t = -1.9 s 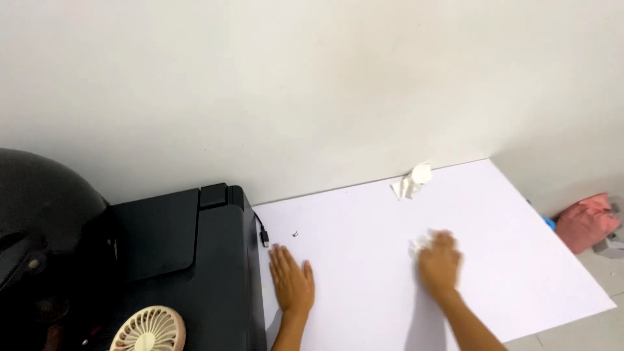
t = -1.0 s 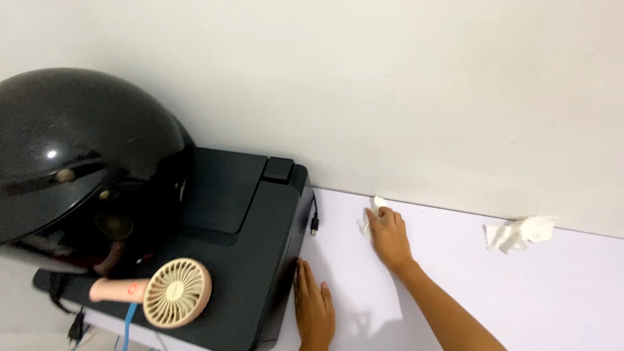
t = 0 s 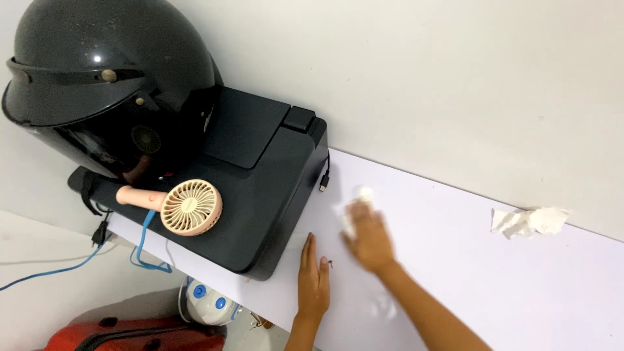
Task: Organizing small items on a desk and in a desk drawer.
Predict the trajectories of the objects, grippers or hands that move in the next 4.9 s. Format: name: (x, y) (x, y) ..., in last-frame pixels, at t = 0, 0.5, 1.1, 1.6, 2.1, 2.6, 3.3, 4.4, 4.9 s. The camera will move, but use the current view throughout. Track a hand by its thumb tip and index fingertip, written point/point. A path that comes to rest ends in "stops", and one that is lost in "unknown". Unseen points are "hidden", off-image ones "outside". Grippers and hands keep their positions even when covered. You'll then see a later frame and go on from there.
crumpled white tissue: (355, 207) (473, 208) (330, 223) (416, 208) (310, 240) (618, 335) hidden (598, 252) (495, 264)
crumpled white tissue: (529, 221) (529, 221) (529, 221) (529, 221) (529, 221) (529, 221) (578, 216) (441, 213) (467, 276)
left hand: (321, 255)/(311, 235) (361, 253)/(350, 230) (327, 274)/(305, 250) (341, 259)/(323, 227) (303, 255)/(301, 231) (374, 252)/(373, 232) (502, 242)/(505, 221) (391, 222)/(386, 214) (411, 268)/(414, 249)
right hand: (343, 232)/(350, 205) (439, 217)/(467, 201) (323, 251)/(328, 221) (398, 226)/(413, 206) (305, 281)/(306, 249) (591, 340)/(614, 326) (464, 263)/(478, 237) (547, 251)/(589, 249) (456, 283)/(488, 260)

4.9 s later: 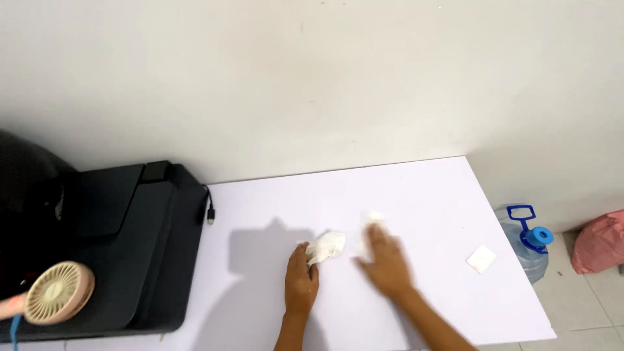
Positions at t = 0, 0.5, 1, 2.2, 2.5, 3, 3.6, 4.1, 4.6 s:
crumpled white tissue: (371, 226) (354, 265) (442, 273) (383, 225) (392, 183) (451, 184) (362, 218) stops
crumpled white tissue: (325, 247) (243, 293) (234, 301) (335, 218) (336, 198) (328, 183) (306, 189) stops
wood-front desk drawer: hidden hidden hidden hidden hidden hidden (399, 326) (381, 322) outside
left hand: (312, 263)/(306, 245) (240, 302)/(231, 286) (231, 309)/(224, 293) (342, 248)/(325, 228) (340, 232)/(324, 214) (318, 219)/(304, 206) (342, 313)/(332, 288) outside/(329, 325) outside
right hand: (355, 257)/(370, 226) (334, 288)/(352, 260) (415, 284)/(445, 263) (364, 264)/(378, 234) (378, 216)/(385, 194) (422, 209)/(443, 191) (395, 337)/outside (444, 336)/(406, 319) outside

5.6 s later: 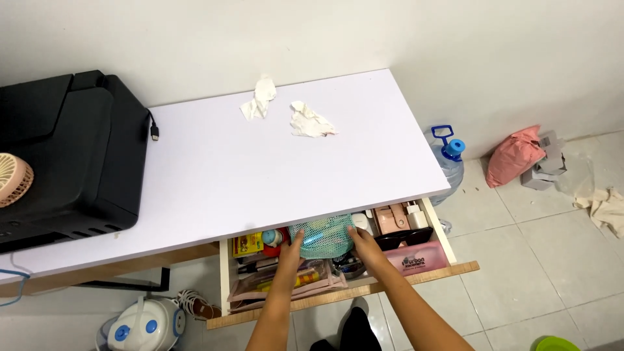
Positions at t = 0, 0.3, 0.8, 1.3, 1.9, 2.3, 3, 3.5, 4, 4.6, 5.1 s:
pink glasses case: (414, 259) (414, 259) (414, 259) (414, 259) (414, 259) (414, 259) (404, 261) (410, 256) (419, 241) stops
black sunglasses: (404, 238) (404, 238) (404, 238) (404, 238) (404, 238) (404, 238) (399, 240) (402, 236) (416, 220) stops
left hand: (302, 229)/(293, 235) (305, 236)/(297, 238) (299, 245)/(297, 250) (308, 240)/(303, 247) (251, 275)/(254, 267) (287, 274)/(289, 265) (311, 261)/(313, 258) (355, 265)/(362, 252) (389, 254)/(378, 229) (382, 244)/(372, 229) (376, 243)/(374, 230)
right hand: (349, 227)/(352, 229) (340, 237)/(343, 237) (343, 241)/(341, 240) (353, 230)/(352, 232) (362, 269)/(350, 260) (371, 265)/(359, 259) (405, 241)/(393, 227) (415, 235)/(403, 229) (420, 232)/(407, 224) (424, 232)/(417, 230) (430, 246)/(414, 223)

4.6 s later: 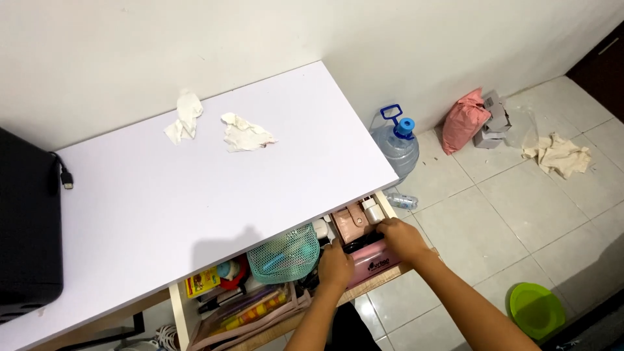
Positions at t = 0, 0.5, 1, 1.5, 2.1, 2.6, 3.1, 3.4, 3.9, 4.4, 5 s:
wood-front desk drawer: (331, 300) (331, 300) (331, 300) (331, 300) (331, 300) (320, 302) (312, 285) (300, 266) (289, 241) (295, 249) (295, 249)
pink glasses case: (371, 261) (370, 262) (372, 261) (370, 264) (346, 289) (346, 289) (346, 289) (346, 289) hidden hidden hidden
black sunglasses: (363, 242) (361, 244) (359, 245) (356, 248) (329, 277) (329, 277) (329, 277) hidden hidden hidden hidden
white charger plug: (372, 212) (372, 212) (374, 204) (373, 205) (374, 234) (382, 323) (362, 294) (343, 271) (328, 250) (304, 203) (259, 178)
left hand: (346, 256)/(335, 240) (341, 255)/(337, 241) (346, 257)/(339, 244) (350, 266)/(339, 249) (295, 282)/(290, 262) (283, 341)/(240, 279) (279, 323)/(251, 266) (268, 298)/(239, 247) (258, 260)/(235, 229) (251, 257)/(237, 230) (246, 274)/(248, 245)
right hand: (386, 235)/(380, 232) (395, 248)/(376, 226) (373, 219)/(370, 201) (377, 221)/(369, 200) (370, 243)/(376, 217) (389, 325)/(358, 324) (363, 304)/(346, 302) (341, 281)/(326, 276) (324, 257)/(311, 252) (291, 190)/(293, 198) (263, 192)/(262, 170)

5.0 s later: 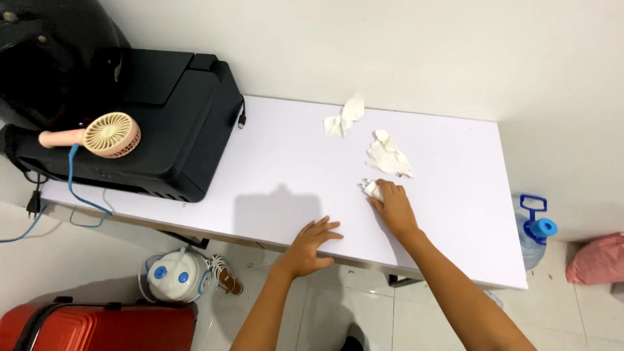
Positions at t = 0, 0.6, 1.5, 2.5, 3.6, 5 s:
wood-front desk drawer: (161, 226) (161, 226) (193, 224) (155, 253) (159, 258) (168, 247)
coiled black cable: hidden hidden hidden (196, 250) (196, 253) (205, 282)
left hand: (328, 261)/(340, 240) (212, 280)/(210, 268) (196, 266)/(191, 258) (184, 259)/(187, 252) (182, 263)/(169, 248) (160, 241)/(184, 236)
right hand: (370, 203)/(379, 185) (276, 285)/(260, 281) (259, 247)/(265, 229) (231, 279)/(224, 276) (199, 256)/(209, 257) (196, 287)/(185, 280)

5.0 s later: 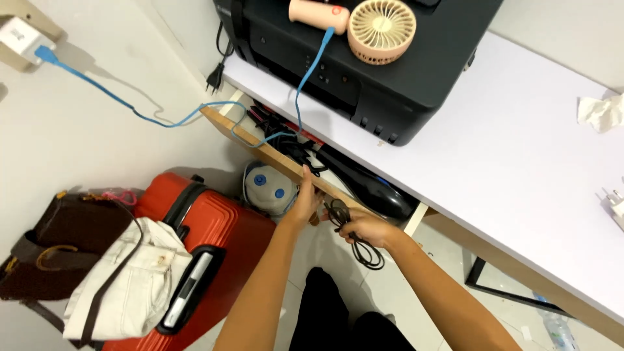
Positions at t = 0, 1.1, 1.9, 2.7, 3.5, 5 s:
wood-front desk drawer: (297, 175) (311, 159) (325, 166) (344, 152) (324, 174) (327, 162)
coiled black cable: (353, 234) (373, 213) (350, 216) (338, 182) (316, 214) (331, 189)
blue USB cable: (219, 103) (219, 103) (262, 139) (234, 86) (244, 146) (254, 148)
left hand: (304, 168)/(316, 168) (321, 151)/(325, 154) (263, 141)/(269, 139) (275, 158)/(292, 160) (225, 137)/(230, 136) (283, 162)/(295, 169)
right hand: (339, 234)/(322, 221) (357, 208)/(356, 203) (340, 206)/(334, 200) (354, 177)/(357, 174) (325, 200)/(319, 189) (340, 176)/(334, 169)

